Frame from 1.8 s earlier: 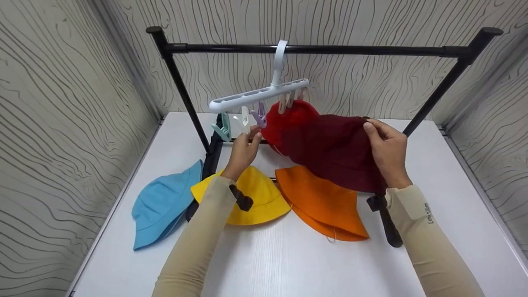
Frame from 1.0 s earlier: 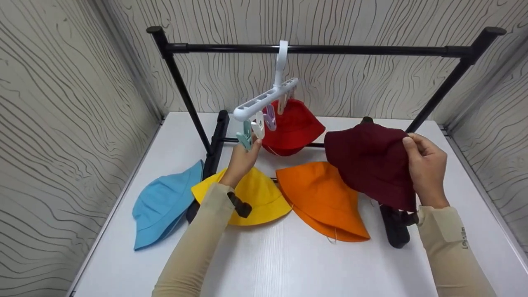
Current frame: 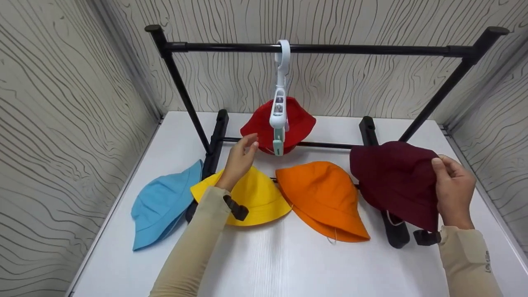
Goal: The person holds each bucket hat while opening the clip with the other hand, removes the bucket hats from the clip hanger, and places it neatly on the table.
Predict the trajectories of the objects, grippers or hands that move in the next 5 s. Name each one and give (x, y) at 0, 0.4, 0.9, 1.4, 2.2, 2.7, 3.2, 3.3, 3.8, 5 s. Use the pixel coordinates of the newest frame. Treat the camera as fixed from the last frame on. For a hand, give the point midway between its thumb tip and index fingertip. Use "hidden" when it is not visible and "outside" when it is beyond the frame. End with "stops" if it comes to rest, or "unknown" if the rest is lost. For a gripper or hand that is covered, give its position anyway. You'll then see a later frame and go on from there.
maroon bucket hat: (398, 181) (405, 186) (409, 189) (412, 194) (413, 201) (416, 203) (414, 209) (413, 209) (412, 212) (409, 209)
left hand: (264, 146) (264, 146) (263, 148) (262, 150) (261, 153) (260, 155) (258, 157) (258, 157) (257, 159) (255, 162)
right hand: (438, 164) (449, 172) (460, 176) (466, 184) (468, 201) (470, 206) (468, 215) (467, 216) (464, 221) unknown

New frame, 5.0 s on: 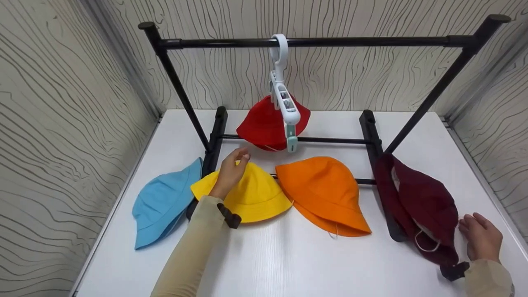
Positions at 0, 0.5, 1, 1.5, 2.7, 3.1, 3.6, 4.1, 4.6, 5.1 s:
left hand: (255, 159) (254, 158) (252, 159) (252, 157) (250, 151) (248, 145) (248, 138) (247, 131) (249, 122) unknown

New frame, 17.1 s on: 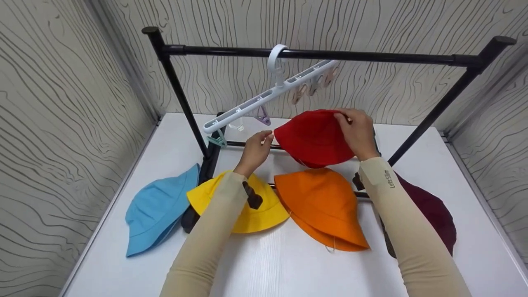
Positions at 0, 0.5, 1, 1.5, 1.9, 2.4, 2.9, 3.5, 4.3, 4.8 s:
red bucket hat: (316, 138) (329, 140) (342, 142) (356, 145) (367, 147) (381, 150) (397, 154) (426, 163) hidden hidden
left hand: (279, 141) (281, 147) (282, 152) (281, 155) (282, 158) (280, 161) (278, 169) (278, 174) stops
right hand: (340, 120) (356, 121) (376, 123) (394, 126) (409, 129) (428, 132) (452, 138) (486, 147) unknown

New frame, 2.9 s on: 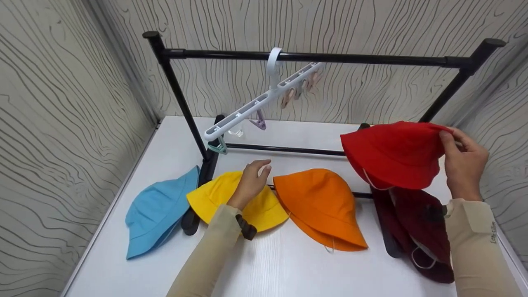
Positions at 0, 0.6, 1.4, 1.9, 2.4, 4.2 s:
red bucket hat: (394, 154) (423, 163) hidden hidden (457, 170) (412, 161)
left hand: (278, 170) (277, 175) (275, 178) (274, 178) (272, 178) (272, 182)
right hand: (448, 138) (480, 146) unknown

